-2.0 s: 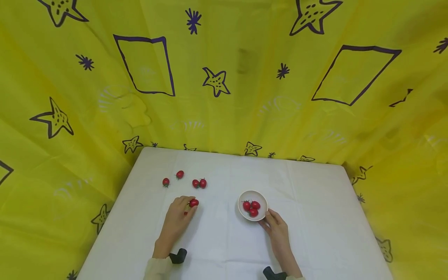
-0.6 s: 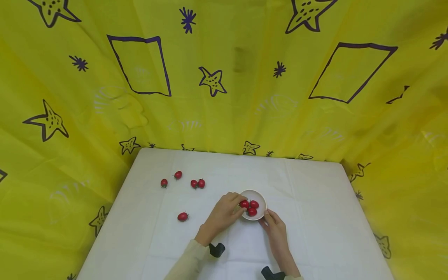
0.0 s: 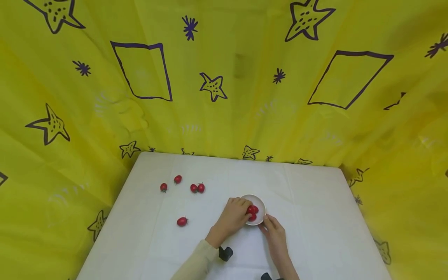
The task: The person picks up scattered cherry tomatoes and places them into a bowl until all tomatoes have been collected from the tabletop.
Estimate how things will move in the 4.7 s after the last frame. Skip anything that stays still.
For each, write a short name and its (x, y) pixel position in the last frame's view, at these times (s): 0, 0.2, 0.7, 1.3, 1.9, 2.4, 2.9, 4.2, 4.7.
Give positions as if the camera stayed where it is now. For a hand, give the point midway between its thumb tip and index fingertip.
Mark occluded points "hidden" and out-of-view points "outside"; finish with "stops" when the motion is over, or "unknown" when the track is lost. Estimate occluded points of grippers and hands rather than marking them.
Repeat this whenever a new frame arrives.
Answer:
left hand: (255, 210) (256, 211) (256, 210) (253, 207) (236, 199) (216, 192) (203, 187) (198, 189) (201, 194)

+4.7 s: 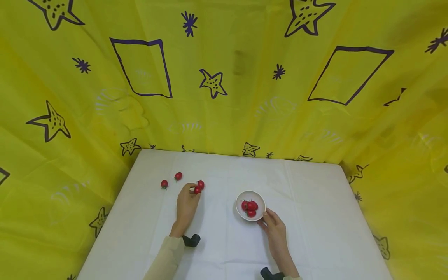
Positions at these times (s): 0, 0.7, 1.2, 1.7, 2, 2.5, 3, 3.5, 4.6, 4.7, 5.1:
red cherry tomato: (197, 190) (220, 199) (236, 202) (242, 208) (245, 209) stops
left hand: (202, 191) (224, 199) (240, 203) (248, 210) (250, 211) (252, 213) (252, 212) (250, 211) (215, 213) (208, 214) (195, 216)

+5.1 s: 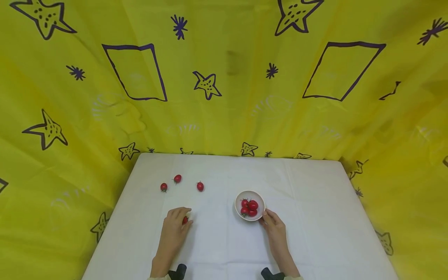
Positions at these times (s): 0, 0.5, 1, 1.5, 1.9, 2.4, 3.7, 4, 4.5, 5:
red cherry tomato: (184, 220) (183, 220) (185, 220) (192, 217) (202, 211) (220, 205) (242, 203) stops
left hand: (194, 218) (185, 222) (186, 222) (194, 218) (205, 213) (223, 206) (245, 204) (246, 204) (246, 204) (244, 199)

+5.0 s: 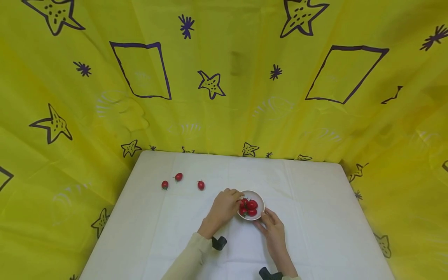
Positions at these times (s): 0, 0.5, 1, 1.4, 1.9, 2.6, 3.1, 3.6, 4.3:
red cherry tomato: (201, 185) (201, 185) (201, 185) (201, 185) (202, 186) (206, 186) (217, 192) (223, 196) (232, 199)
left hand: (245, 199) (233, 189) (217, 183) (209, 184) (207, 186) (211, 187) (222, 192) (228, 197) (237, 200)

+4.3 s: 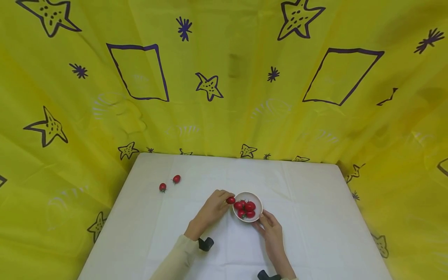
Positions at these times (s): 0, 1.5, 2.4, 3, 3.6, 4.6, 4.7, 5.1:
red cherry tomato: (230, 201) (247, 202) (247, 200) stops
left hand: (235, 202) (250, 203) (251, 201) (240, 195) (218, 184) (184, 176) stops

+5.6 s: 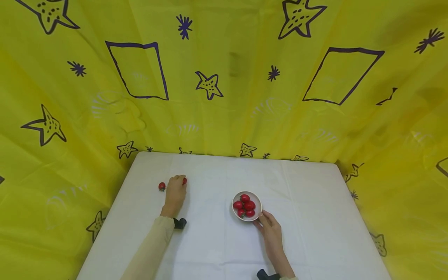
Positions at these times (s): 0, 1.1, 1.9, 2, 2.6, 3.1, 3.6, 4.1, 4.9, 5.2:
red cherry tomato: (183, 181) (222, 198) (240, 208) (241, 209) (246, 213) stops
left hand: (188, 181) (229, 199) (247, 209) (248, 211) (252, 215) (252, 216) (251, 215) (238, 210) (192, 193) (176, 188)

